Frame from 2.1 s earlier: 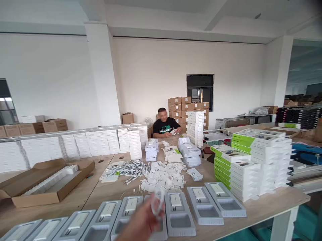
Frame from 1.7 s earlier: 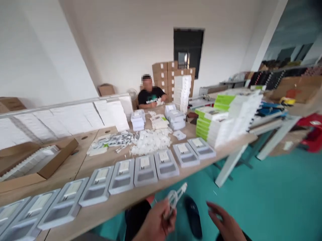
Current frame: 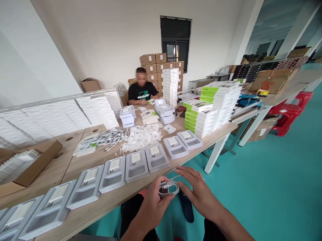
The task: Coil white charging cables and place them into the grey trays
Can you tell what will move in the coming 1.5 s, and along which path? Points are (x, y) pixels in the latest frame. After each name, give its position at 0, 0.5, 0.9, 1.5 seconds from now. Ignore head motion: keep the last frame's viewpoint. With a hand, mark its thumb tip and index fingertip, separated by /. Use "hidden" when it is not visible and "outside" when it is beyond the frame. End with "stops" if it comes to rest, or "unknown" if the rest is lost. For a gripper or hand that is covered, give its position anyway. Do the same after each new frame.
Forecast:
white charging cable: (169, 188) (169, 193) (168, 187) (163, 182)
left hand: (173, 193)/(171, 184) (171, 189)/(175, 195) (166, 184)/(171, 193) (161, 180)/(165, 187)
right hand: (182, 184)/(176, 171) (177, 184)/(173, 186) (175, 186)/(177, 192) (170, 180)/(172, 187)

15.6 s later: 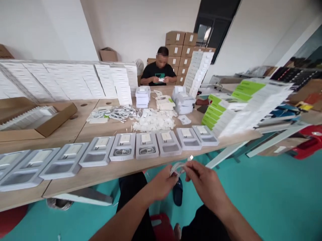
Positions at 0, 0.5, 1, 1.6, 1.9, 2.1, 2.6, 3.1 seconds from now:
white charging cable: (179, 168) (177, 163) (176, 168) (179, 167) (178, 163) (178, 163) (178, 158) (177, 154)
left hand: (178, 178)/(179, 176) (181, 174)/(181, 170) (182, 174)/(180, 169) (182, 165)/(178, 167) (177, 162)/(180, 162) (173, 165)/(180, 164) (174, 157)/(176, 153) (174, 155)/(180, 153)
right hand: (185, 167)/(184, 172) (182, 164)/(179, 165) (187, 166)/(183, 156) (194, 171)/(185, 163) (193, 165)/(187, 159) (190, 163)/(185, 163) (192, 159)/(192, 165) (185, 150)/(181, 153)

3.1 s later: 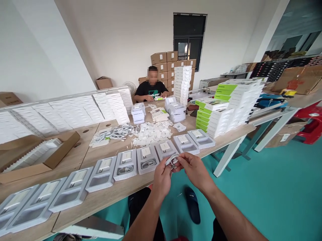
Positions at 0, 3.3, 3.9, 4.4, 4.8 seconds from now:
white charging cable: (173, 161) (188, 147) stops
white charging cable: hidden (175, 162) (191, 165) (184, 162) (185, 169)
left hand: (171, 163)/(176, 160) (180, 168)/(175, 150) (182, 163)/(183, 176) (180, 157)/(180, 167) (182, 162)/(187, 171)

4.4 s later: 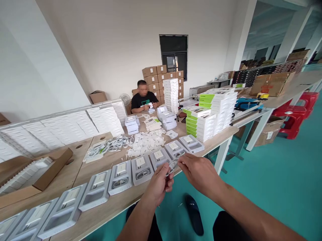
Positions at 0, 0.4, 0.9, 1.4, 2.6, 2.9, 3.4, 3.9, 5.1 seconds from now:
white charging cable: (172, 169) (174, 176) (174, 172) (173, 179) (173, 183) (173, 186) (172, 184) (172, 174) (164, 167)
left hand: (168, 164)/(169, 174) (171, 169)/(177, 177) (173, 172)/(174, 168) (174, 175)/(178, 177) (174, 180)/(178, 179) (175, 182)/(179, 187) (171, 180)/(174, 179) (169, 170)/(174, 170) (120, 151)/(119, 149)
right hand: (182, 163)/(183, 169) (179, 167)/(178, 172) (187, 169)/(182, 159) (184, 173)/(179, 174) (177, 175)/(176, 178) (175, 178)/(175, 183) (178, 181)/(175, 174) (177, 176)/(177, 172) unknown

